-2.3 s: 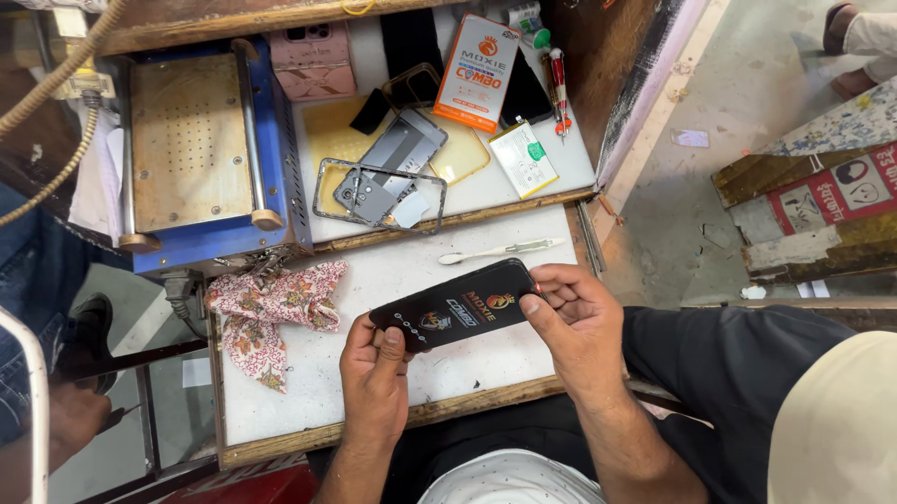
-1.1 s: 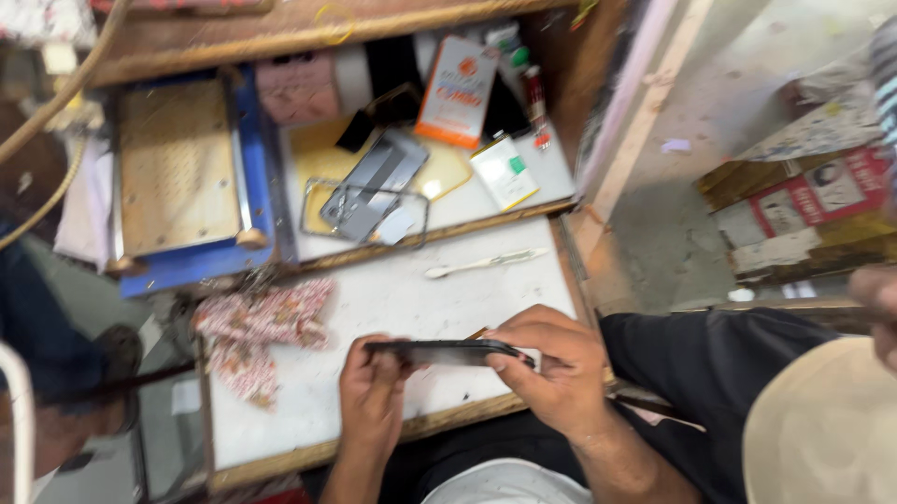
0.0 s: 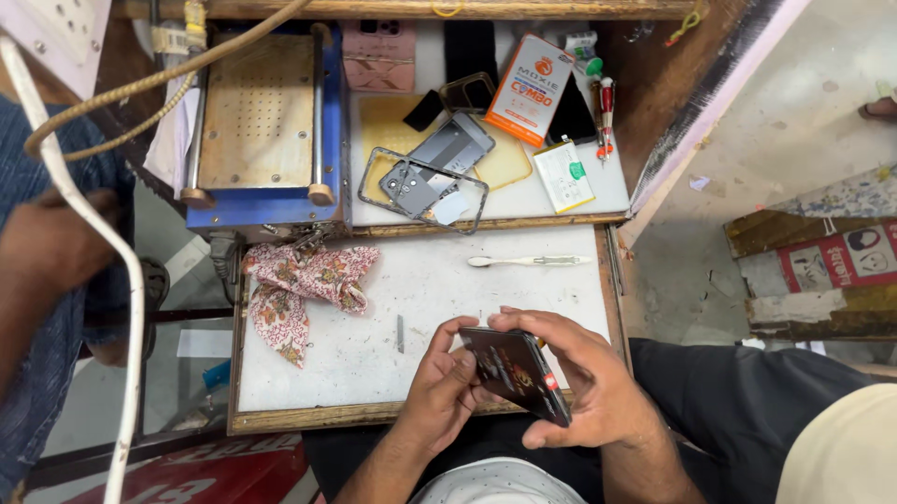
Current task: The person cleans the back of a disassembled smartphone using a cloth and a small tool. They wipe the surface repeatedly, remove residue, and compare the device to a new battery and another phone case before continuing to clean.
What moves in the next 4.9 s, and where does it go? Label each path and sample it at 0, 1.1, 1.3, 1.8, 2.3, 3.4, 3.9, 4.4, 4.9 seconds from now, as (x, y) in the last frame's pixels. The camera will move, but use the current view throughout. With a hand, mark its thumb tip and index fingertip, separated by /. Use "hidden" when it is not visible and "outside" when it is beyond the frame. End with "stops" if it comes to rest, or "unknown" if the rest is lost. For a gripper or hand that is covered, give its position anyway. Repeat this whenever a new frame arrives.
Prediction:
black replacement display with Moxie logo: (507, 372) (518, 374) (515, 377) (522, 397) (490, 412) (419, 424) (423, 437) (305, 399) (404, 315)
phone chassis with black and silver plate: (524, 367) (521, 360) (522, 350) (560, 323) (559, 317) (551, 345) (563, 334) (598, 320) (588, 357)
left hand: (470, 352)/(478, 323) (515, 381)/(476, 313) (513, 380)/(465, 314) (515, 398)/(473, 312) (518, 406)/(471, 317) (497, 419)/(454, 331) (494, 427)/(445, 338) (410, 387)/(371, 314) (390, 354)/(370, 291)
right hand: (528, 446)/(519, 319) (540, 442)/(508, 319) (569, 424)/(536, 303) (646, 389)/(604, 250) (651, 384)/(604, 244) (616, 428)/(603, 275) (646, 404)/(618, 258) (705, 325)/(660, 235) (650, 275)/(567, 263)

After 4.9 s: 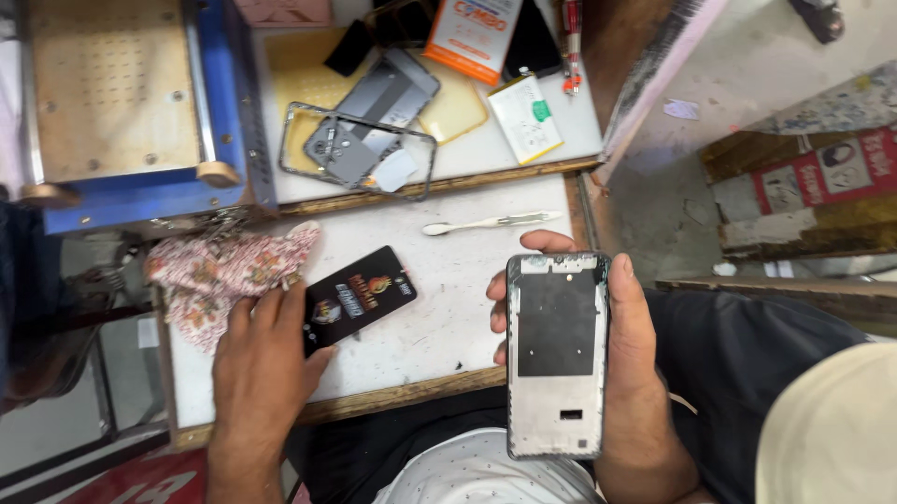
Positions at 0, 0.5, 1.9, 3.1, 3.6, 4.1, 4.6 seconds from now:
black replacement display with Moxie logo: (346, 302) (328, 278) stops
phone chassis with black and silver plate: (558, 356) (504, 392) (473, 339) (470, 313) (467, 319) stops
left hand: (331, 352)/(296, 283) (452, 334)/(431, 336) (358, 338)/(335, 329) (518, 295)/(511, 284) stops
right hand: (629, 252)/(527, 239) (545, 293)/(460, 275) (505, 312)/(489, 277) (504, 330)/(496, 299) (504, 333)/(494, 303) stops

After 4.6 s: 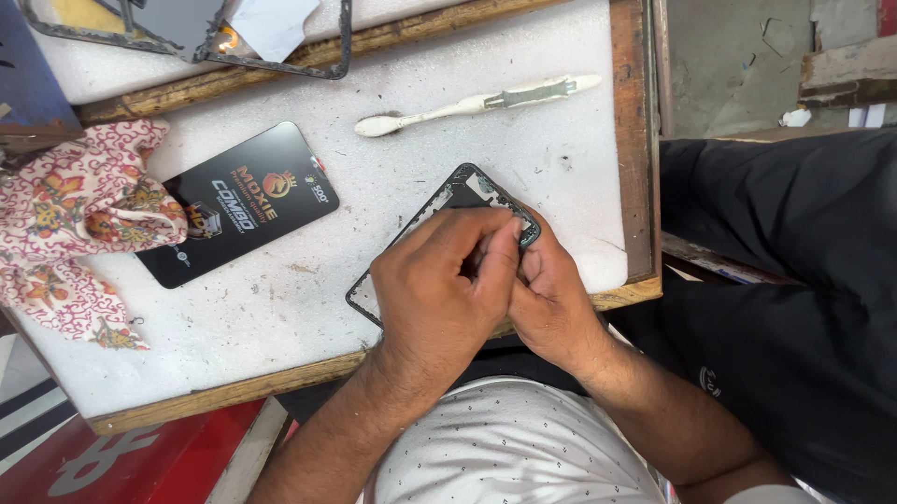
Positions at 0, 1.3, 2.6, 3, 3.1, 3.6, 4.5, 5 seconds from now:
left hand: (513, 226)/(504, 217) (505, 250)/(504, 223) (460, 232)/(455, 215) (465, 228)/(454, 211) (461, 228)/(453, 209) (452, 221)/(444, 201) (448, 228)/(439, 212) (448, 221)/(437, 205)
right hand: (493, 263)/(485, 229) (496, 268)/(490, 218) (492, 272)/(495, 208) (485, 275)/(485, 203) (487, 276)/(485, 202) (485, 275)/(482, 205) stops

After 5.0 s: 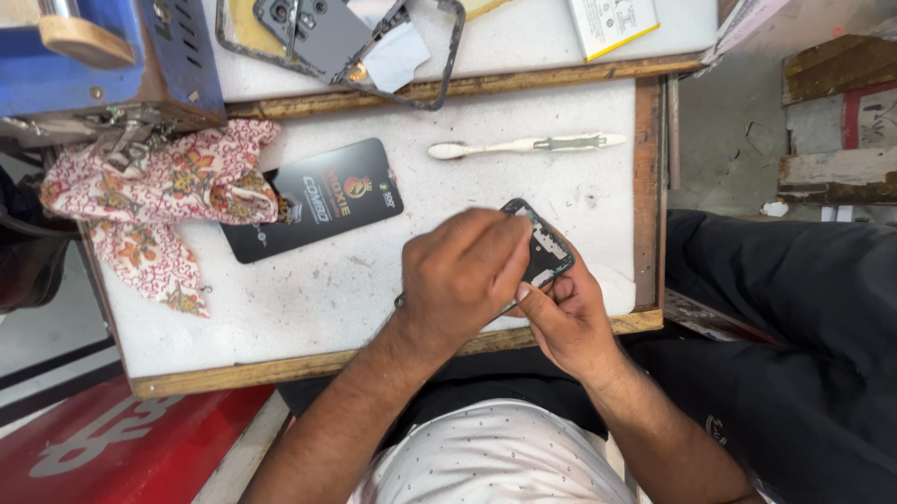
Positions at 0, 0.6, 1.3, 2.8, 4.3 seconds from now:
phone chassis with black and silver plate: (491, 267) (489, 266) (527, 337) (543, 331) (525, 297)
left hand: (523, 231)/(520, 216) (529, 233)/(528, 220) (549, 291)/(519, 254) (449, 310)/(454, 292) (601, 318)/(608, 298)
right hand: (527, 292)/(529, 233) (522, 289)/(525, 233) (560, 347)/(562, 275) (603, 325)/(594, 266) (565, 328)/(576, 247)

